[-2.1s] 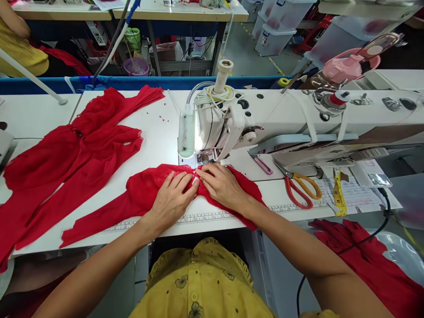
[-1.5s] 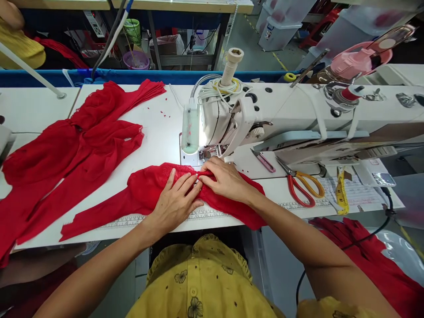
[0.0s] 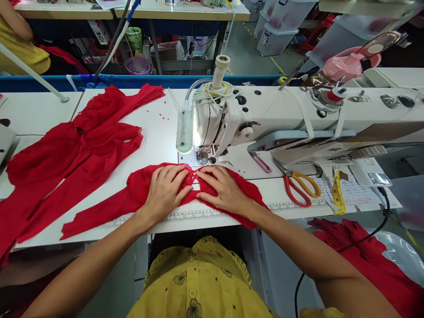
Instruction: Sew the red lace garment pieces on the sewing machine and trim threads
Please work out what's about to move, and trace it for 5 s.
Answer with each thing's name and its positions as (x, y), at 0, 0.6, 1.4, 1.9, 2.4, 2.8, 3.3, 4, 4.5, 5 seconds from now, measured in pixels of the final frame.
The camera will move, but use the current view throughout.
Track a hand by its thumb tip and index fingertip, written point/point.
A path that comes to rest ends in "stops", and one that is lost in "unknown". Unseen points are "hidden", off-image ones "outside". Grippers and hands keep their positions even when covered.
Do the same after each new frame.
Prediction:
red lace bra piece: (191, 184) (190, 179) (190, 180) (190, 180) (189, 180) (187, 191) (185, 195) stops
left hand: (190, 184)/(189, 171) (189, 185)/(186, 167) (189, 186)/(189, 167) (189, 186)/(189, 167) (190, 187)/(188, 169) (195, 180)/(192, 161) (195, 181)/(196, 182) (194, 178)/(196, 180) (194, 179)/(195, 181) (198, 183)/(199, 185)
right hand: (198, 194)/(195, 174) (198, 194)/(196, 169) (197, 197)/(197, 168) (197, 198)/(197, 168) (201, 189)/(199, 171) (212, 172)/(206, 172) (205, 179)/(202, 181) (197, 189)/(193, 189) (197, 189)/(194, 189) (207, 176)/(205, 181)

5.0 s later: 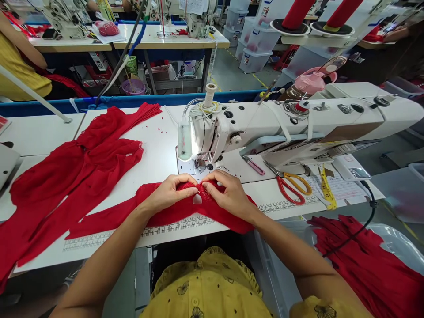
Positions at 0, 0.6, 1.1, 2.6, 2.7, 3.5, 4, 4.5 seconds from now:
red lace bra piece: (188, 201) (188, 201) (188, 201) (188, 201) (188, 201) (189, 199) (194, 190) (194, 188)
left hand: (199, 188)/(200, 191) (198, 189)/(200, 191) (198, 188)/(200, 191) (200, 188)/(200, 192) (200, 188)/(200, 192) (187, 181)/(188, 181) (198, 201)/(202, 190) (194, 198)/(198, 188)

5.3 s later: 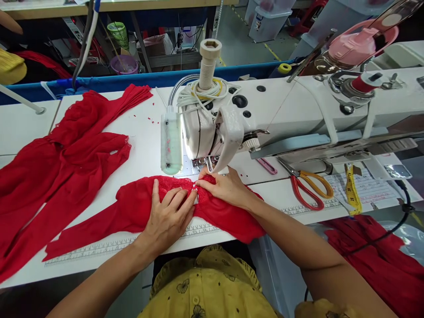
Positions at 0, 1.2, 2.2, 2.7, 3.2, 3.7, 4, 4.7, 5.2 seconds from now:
red lace bra piece: (190, 189) (189, 189) (190, 249) (195, 240) (197, 244) (195, 227) (195, 208) (187, 209) (186, 210)
left hand: (191, 206)/(198, 193) (192, 205)/(199, 191) (185, 256)/(192, 265) (184, 250)/(189, 258) (186, 249)/(199, 260) (193, 211)/(185, 215) (193, 197)/(188, 196) (193, 197)/(191, 198) (194, 200)/(190, 202)
right hand: (199, 180)/(201, 182) (204, 178)/(201, 179) (208, 250)/(205, 251) (218, 256)/(212, 260) (218, 253)/(214, 258) (241, 205)/(242, 203) (233, 175)/(225, 171) (238, 173)/(228, 167) (238, 172)/(227, 167)

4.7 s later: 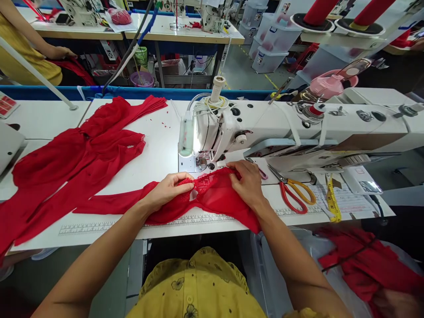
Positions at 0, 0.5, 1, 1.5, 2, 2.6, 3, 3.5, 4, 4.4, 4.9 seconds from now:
red lace bra piece: (189, 197) (188, 198) (188, 199) (188, 199) (188, 199) (187, 201) (185, 198) (187, 197) (186, 199) (194, 190) (195, 184)
left hand: (196, 184)/(194, 186) (197, 186)/(193, 190) (197, 186)/(192, 192) (197, 186)/(192, 191) (197, 188)/(193, 191) (198, 190)/(198, 192) (192, 181)/(192, 185) (193, 181)/(193, 187) (185, 182)/(183, 182) (189, 197)/(198, 192) (190, 194)/(197, 185)
right hand: (234, 172)/(226, 167) (235, 172)/(226, 167) (234, 172)/(225, 167) (234, 173)/(225, 168) (233, 172)/(225, 168) (207, 186)/(199, 173) (198, 183)/(197, 184) (199, 180)/(199, 186) (196, 183)/(196, 187) (198, 177)/(196, 179) (203, 175)/(196, 174)

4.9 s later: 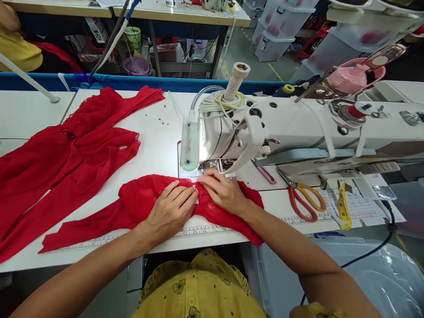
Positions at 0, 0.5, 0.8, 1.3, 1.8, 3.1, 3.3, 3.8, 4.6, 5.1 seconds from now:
red lace bra piece: (197, 192) (191, 193) (189, 192) (189, 188) (189, 188) (189, 189) (188, 186) (191, 199) (187, 217) (192, 209)
left hand: (192, 203)/(200, 194) (188, 201)/(192, 184) (188, 198)/(189, 180) (187, 200)/(194, 188) (188, 200)/(194, 189) (188, 200)/(194, 189) (188, 200)/(194, 189) (188, 202)/(194, 191) (195, 207)/(193, 209) (192, 195)/(199, 190)
right hand: (207, 182)/(198, 181) (196, 204)/(197, 182) (197, 206)/(198, 182) (197, 204)/(197, 182) (197, 204)/(196, 182) (198, 203)/(197, 180) (202, 187)/(204, 175) (218, 189)/(217, 188) (204, 212)/(201, 205) (210, 201)/(203, 198)

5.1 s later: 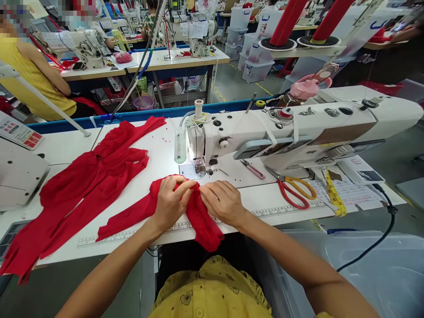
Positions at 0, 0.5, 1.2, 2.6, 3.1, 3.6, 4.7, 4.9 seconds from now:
pink thread snips: (254, 170) (254, 170) (254, 170) (232, 188) (212, 190) (210, 186) (206, 194) (205, 193)
left hand: (189, 188)/(194, 183) (187, 191)/(187, 182) (186, 174)/(183, 182) (199, 193)/(198, 198) (198, 192)/(198, 197) (198, 189)/(202, 193) stops
right hand: (204, 192)/(199, 191) (202, 194)/(198, 194) (208, 191)/(204, 190) (227, 187)/(223, 177) (201, 190)/(205, 198) (198, 188)/(205, 196) (207, 200)/(208, 194) (207, 200)/(208, 193)

